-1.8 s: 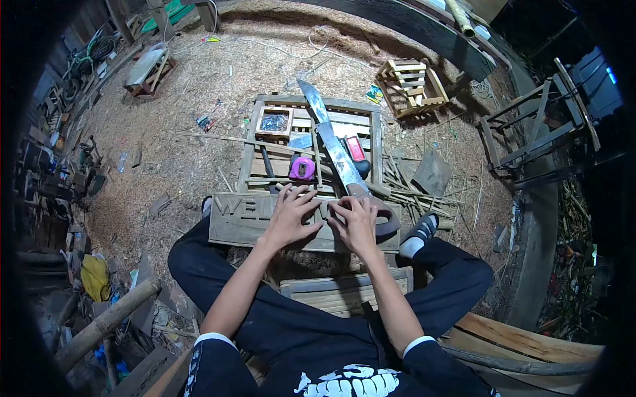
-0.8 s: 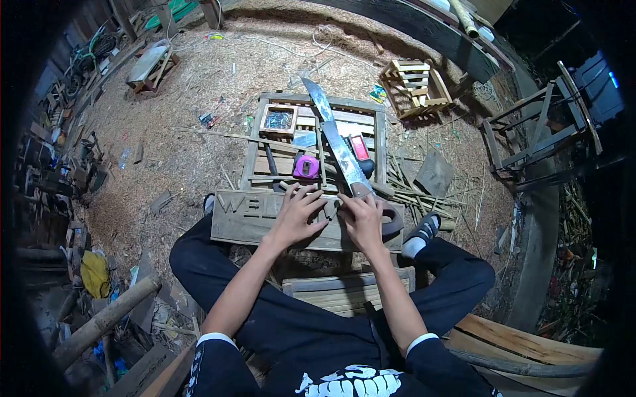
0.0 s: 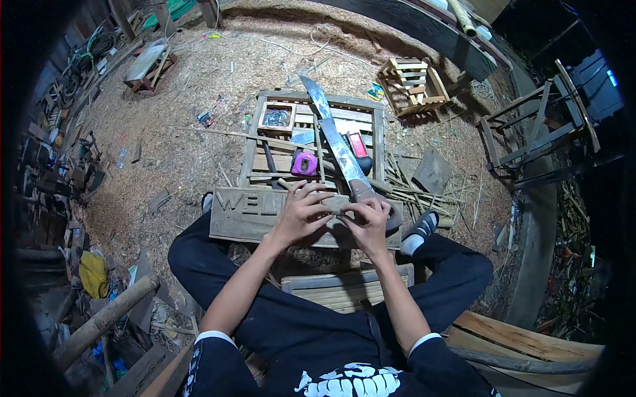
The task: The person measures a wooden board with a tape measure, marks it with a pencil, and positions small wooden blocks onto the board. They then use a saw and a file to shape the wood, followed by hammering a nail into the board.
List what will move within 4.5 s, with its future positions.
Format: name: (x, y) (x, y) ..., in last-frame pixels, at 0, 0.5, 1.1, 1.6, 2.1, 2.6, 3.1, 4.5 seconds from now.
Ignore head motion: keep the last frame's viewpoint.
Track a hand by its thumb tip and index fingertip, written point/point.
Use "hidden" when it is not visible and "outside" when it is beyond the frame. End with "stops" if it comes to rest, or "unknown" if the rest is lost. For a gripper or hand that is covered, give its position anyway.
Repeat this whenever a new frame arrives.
small wooden stick piece: (338, 213) (338, 211) (334, 207) (334, 208) (334, 208) (333, 208) (336, 206) (319, 186)
left hand: (329, 217)/(329, 208) (330, 217)/(330, 209) (328, 216)/(326, 205) (326, 216)/(328, 204) (330, 216)/(334, 202) (330, 215)/(333, 201) (332, 213)/(330, 203) (319, 191)/(316, 171)
right hand: (341, 216)/(344, 207) (343, 211)/(345, 202) (345, 207)/(340, 202) (344, 207)/(341, 200) (339, 210)/(341, 200) (337, 210)/(339, 201) (340, 206)/(340, 190) (354, 199)/(376, 153)

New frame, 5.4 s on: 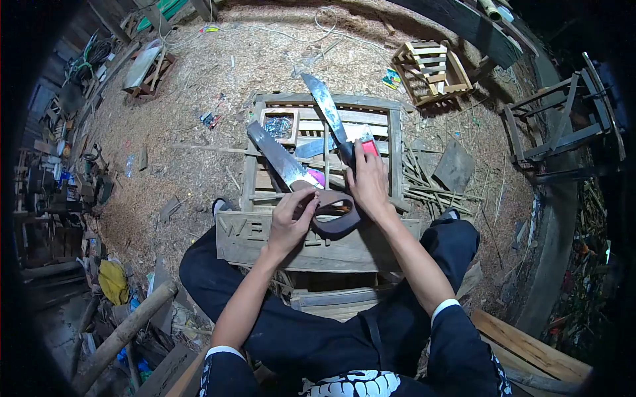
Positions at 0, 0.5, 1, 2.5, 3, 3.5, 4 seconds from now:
machete with black handle: (334, 121) (368, 135) (413, 240) (391, 241) stops
small wooden stick piece: (317, 197) (336, 209) (384, 246) stops
left hand: (314, 200)/(313, 187) (325, 213)/(327, 200) (382, 249)/(384, 240) stops
right hand: (353, 165)/(361, 137) (380, 191)/(395, 162) (402, 278)/(410, 263) (385, 280)/(394, 265) stops

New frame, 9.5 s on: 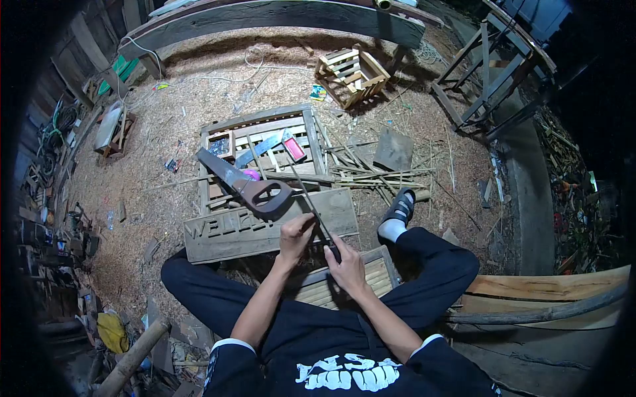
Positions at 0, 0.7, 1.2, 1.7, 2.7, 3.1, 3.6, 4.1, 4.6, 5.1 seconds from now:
machete with black handle: (313, 209) (318, 205) (325, 200) (321, 201) (324, 206) (322, 207) (316, 197) (287, 148) (280, 146) (280, 146)
small wooden stick piece: (314, 216) (317, 212) (320, 213) (320, 211) (322, 216) (319, 218) (301, 217) (270, 187) (259, 187) (249, 189)
left hand: (313, 223)/(313, 213) (316, 218)/(314, 209) (318, 216)/(315, 205) (319, 216)/(317, 206) (322, 219)/(320, 209) (318, 222)/(316, 214) (299, 212)/(300, 204) (263, 190)/(263, 186) (253, 182)/(253, 183) (246, 190)/(244, 191)
right hand: (327, 247)/(332, 231) (329, 244)/(334, 230) (333, 241)/(338, 230) (330, 244)/(336, 231) (333, 246)/(338, 234) (333, 248)/(337, 237) (325, 229)/(331, 216) (299, 173)/(299, 150) (268, 208)/(264, 181) (293, 183)/(280, 166)

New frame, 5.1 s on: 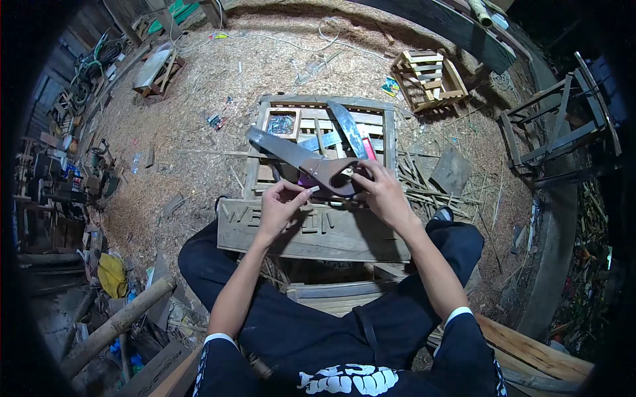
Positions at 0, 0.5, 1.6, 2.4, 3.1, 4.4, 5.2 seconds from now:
small wooden stick piece: (312, 190) (331, 210) (334, 218) stops
left hand: (308, 190)/(305, 190) (327, 213)/(326, 200) (328, 229)/(327, 207) (325, 234)/(326, 204) stops
right hand: (362, 194)/(354, 172) (345, 221)/(340, 211) (341, 226)/(344, 210) stops

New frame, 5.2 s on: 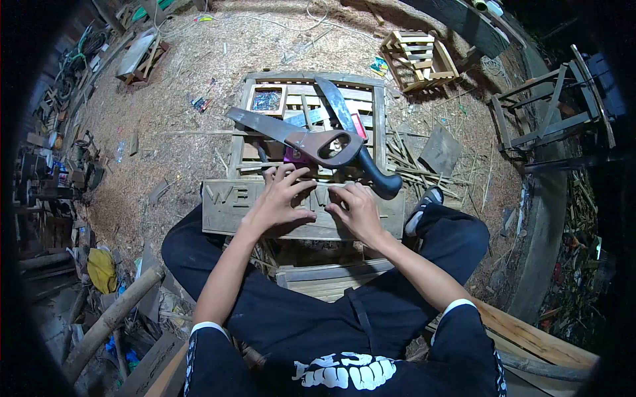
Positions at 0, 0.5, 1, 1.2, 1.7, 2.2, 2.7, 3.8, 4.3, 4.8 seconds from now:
hand saw with brown handle: (297, 138) (297, 138) (297, 138) (297, 138) (297, 138) (297, 138) (297, 138) (278, 136) (277, 131) (273, 124)
left hand: (312, 216)/(315, 180) (310, 214)/(313, 180) (310, 214)/(315, 181) (311, 215)/(314, 182) (315, 213)/(318, 181) (314, 213)/(316, 180) (304, 181)/(303, 167) (250, 123)/(247, 104) (248, 125)/(246, 105) (250, 141)/(253, 121)
right hand: (329, 206)/(331, 186) (328, 205)/(331, 186) (329, 205)/(333, 187) (330, 204)/(332, 187) (329, 204)/(331, 186) (330, 205)/(333, 185) (327, 194)/(329, 175) (266, 104)/(267, 103) (264, 97)/(265, 90) (264, 129)/(268, 122)

